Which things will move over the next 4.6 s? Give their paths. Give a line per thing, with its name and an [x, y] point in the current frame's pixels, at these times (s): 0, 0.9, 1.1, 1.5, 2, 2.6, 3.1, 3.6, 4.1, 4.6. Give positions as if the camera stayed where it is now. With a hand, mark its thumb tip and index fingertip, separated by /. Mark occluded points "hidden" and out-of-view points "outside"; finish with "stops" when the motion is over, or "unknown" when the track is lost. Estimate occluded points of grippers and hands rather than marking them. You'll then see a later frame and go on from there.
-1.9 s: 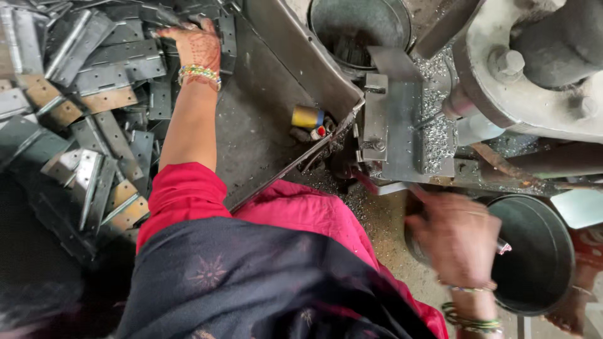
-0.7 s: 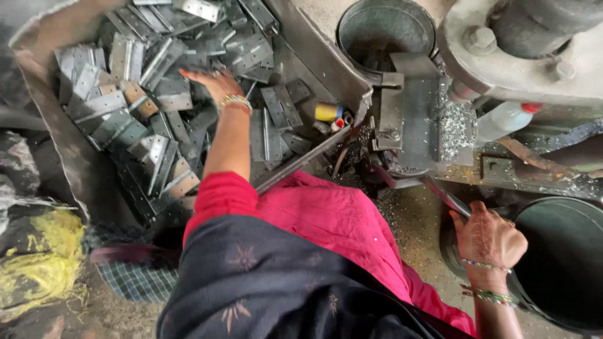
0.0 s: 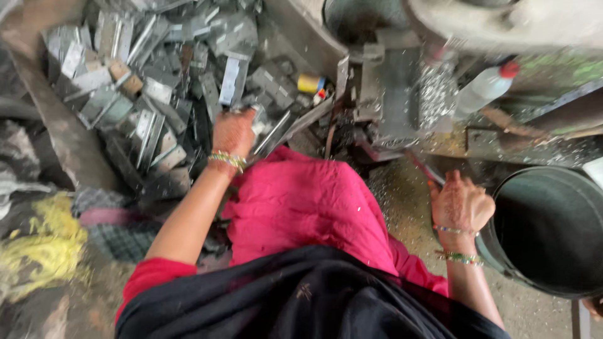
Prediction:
bent metal lever handle: [421, 166] [413, 171] [409, 172] [412, 178] [405, 181] [400, 173] [405, 175] stops
steel hinge: [243, 111] [394, 117] [391, 112] [397, 98] [397, 79] [396, 64] [406, 120] [397, 128] [394, 106] [393, 86]
left hand: [250, 122]/[253, 116] [396, 142]/[382, 135] [391, 139]/[384, 134] [389, 138]/[383, 135] [395, 112]/[391, 103] [390, 94]/[386, 88] [408, 132]/[412, 120] [388, 150]/[385, 141] [391, 130]/[385, 123] [391, 120]/[386, 121]
right hand: [431, 185]/[451, 184] [424, 191]/[439, 192] [420, 194]/[435, 195] [423, 203]/[437, 204] [411, 204]/[427, 204] [405, 201]/[419, 203] [412, 195]/[429, 195] [418, 196]/[435, 196] [413, 203]/[429, 207] [411, 203]/[430, 208]

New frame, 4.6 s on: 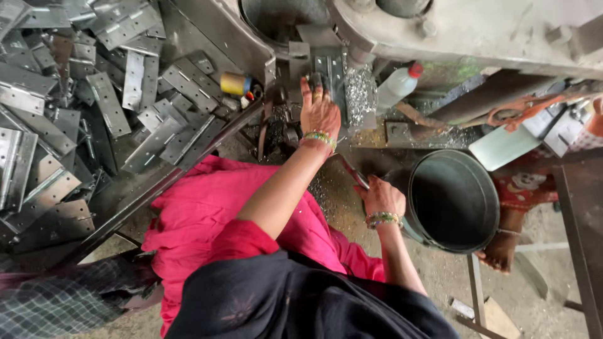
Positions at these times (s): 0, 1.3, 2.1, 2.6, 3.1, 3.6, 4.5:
steel hinge: [329, 79] [343, 54] [343, 54] [343, 54] hidden hidden hidden
steel hinge: hidden [174, 111] [346, 98] [335, 86] [335, 59] [335, 55] [337, 97]
left hand: [329, 115]/[324, 115] [188, 109]/[168, 106] [338, 123]/[335, 122] [333, 118]/[329, 113] [329, 91]/[323, 92] [333, 92]/[329, 84] [354, 112]/[347, 106]

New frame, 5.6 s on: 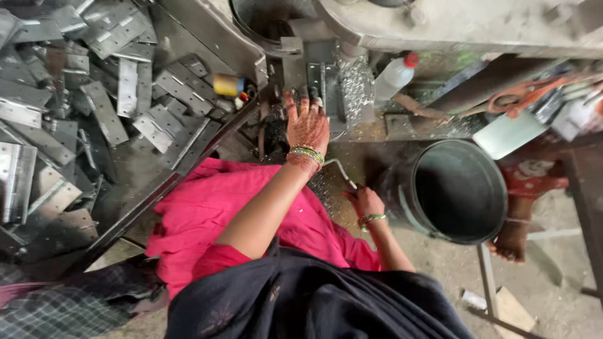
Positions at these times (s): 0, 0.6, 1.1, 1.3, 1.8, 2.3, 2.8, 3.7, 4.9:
steel hinge: [322, 87] [313, 64] [320, 67] [320, 67] [320, 67] [320, 67] [320, 67] hidden hidden
steel hinge: hidden hidden hidden [107, 134] [172, 105] [328, 114] [325, 104] [319, 84] [317, 97]
left hand: [321, 113]/[315, 102] [313, 94]/[310, 95] [160, 138]/[156, 124] [144, 134]/[123, 121] [180, 122]/[183, 114] [334, 139]/[327, 130] [326, 131]/[322, 127] [322, 120]/[316, 119] [312, 126]/[310, 115]
right hand: [340, 189]/[353, 191] [350, 190]/[364, 191] [352, 195]/[367, 194] [348, 192]/[362, 191] [348, 190]/[362, 192] [361, 183]/[377, 182] [354, 191]/[369, 191] [344, 195]/[360, 197] [347, 182]/[364, 178]

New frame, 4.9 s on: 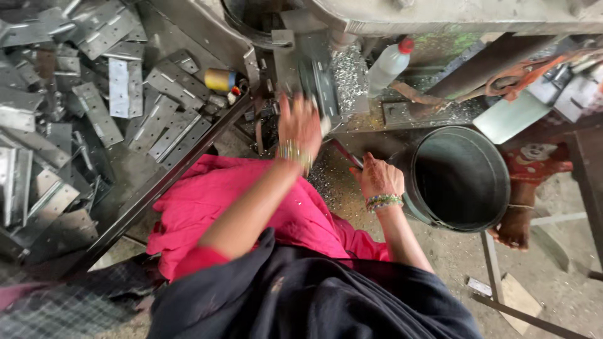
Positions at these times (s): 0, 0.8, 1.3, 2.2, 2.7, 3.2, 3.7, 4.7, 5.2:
bent metal lever handle: [343, 151] [348, 150] [346, 156] [339, 161] [340, 167] [339, 165] [347, 167] [345, 166] [356, 151]
steel hinge: [318, 87] [328, 109] [322, 85] [308, 60] [318, 57] stops
steel hinge: hidden hidden hidden hidden hidden [144, 128] [228, 101] [277, 99] [278, 88]
left hand: [315, 117]/[312, 105] [323, 127]/[322, 118] [323, 110]/[319, 110] [312, 90]/[307, 89] [197, 134]/[186, 124] [168, 128]/[132, 114] [232, 113]/[231, 104] [302, 118]/[296, 88] [278, 113]/[286, 85]
right hand: [351, 171]/[369, 167] [364, 160]/[382, 178] [370, 168]/[382, 188] [356, 181]/[372, 191] [355, 185]/[371, 189] [356, 180]/[374, 187] [354, 186]/[370, 195] [354, 183]/[370, 185] [332, 162]/[345, 150]

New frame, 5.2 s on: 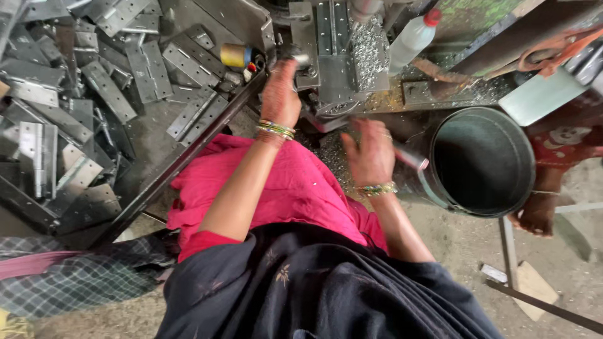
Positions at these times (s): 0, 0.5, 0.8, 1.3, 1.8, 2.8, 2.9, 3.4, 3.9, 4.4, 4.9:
bent metal lever handle: [369, 130] [369, 130] [365, 116] [367, 141] [362, 136] [358, 138] [357, 138] [358, 137] [359, 132] [370, 144] [362, 126]
steel hinge: [287, 60] [282, 118] [328, 77] [348, 72] [343, 57] [339, 23] [335, 28] [327, 32] [328, 36] [354, 50] [334, 67]
left hand: [287, 88]/[297, 57] [268, 112]/[270, 96] [345, 110]/[344, 87] [353, 98]/[343, 86] [345, 94]/[334, 93] [338, 68]/[333, 62] [335, 68]/[328, 70] [324, 66]/[321, 59] [326, 73]/[321, 60] [363, 71]/[357, 73] [337, 93]/[331, 80]
right hand: [343, 140]/[356, 128] [308, 114]/[313, 103] [367, 126]/[386, 122] [369, 165]/[385, 168] [366, 166]/[382, 168] [358, 161]/[370, 161] [361, 164]/[375, 164] [363, 163]/[380, 166] [367, 158]/[385, 152] [371, 155]/[384, 153] [377, 151]/[388, 149]

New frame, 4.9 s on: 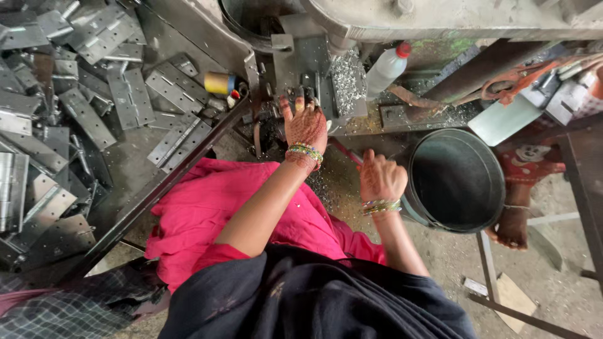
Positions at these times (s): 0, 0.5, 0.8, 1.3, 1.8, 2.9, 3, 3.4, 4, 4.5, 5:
bent metal lever handle: [343, 150] [342, 160] [345, 164] [348, 163] [346, 165] [347, 157] [350, 159] [348, 156] [350, 165] [344, 162] [345, 161]
steel hinge: [317, 96] [314, 81] [317, 78] [315, 61] [313, 56] [313, 56] [313, 56] [313, 56] [313, 56] hidden hidden
steel hinge: hidden hidden hidden hidden hidden [318, 100] [322, 103] [325, 89] [324, 77] [323, 61] [319, 52]
left hand: [321, 118]/[315, 107] [319, 110]/[313, 109] [319, 111]/[314, 107] [312, 89]/[306, 92] [218, 124]/[208, 117] [337, 130]/[334, 109] [341, 134]/[331, 111] [337, 122]/[326, 114] [327, 107]/[320, 107] [324, 96]/[319, 91] [316, 82]/[312, 79]
right hand: [360, 172]/[371, 170] [359, 184]/[368, 181] [360, 186]/[370, 185] [365, 187]/[375, 182] [364, 190]/[375, 187] [359, 173]/[369, 169] [361, 177]/[373, 173] [362, 181]/[373, 180] [363, 180]/[375, 180] [351, 184]/[361, 182] [356, 186]/[365, 182]

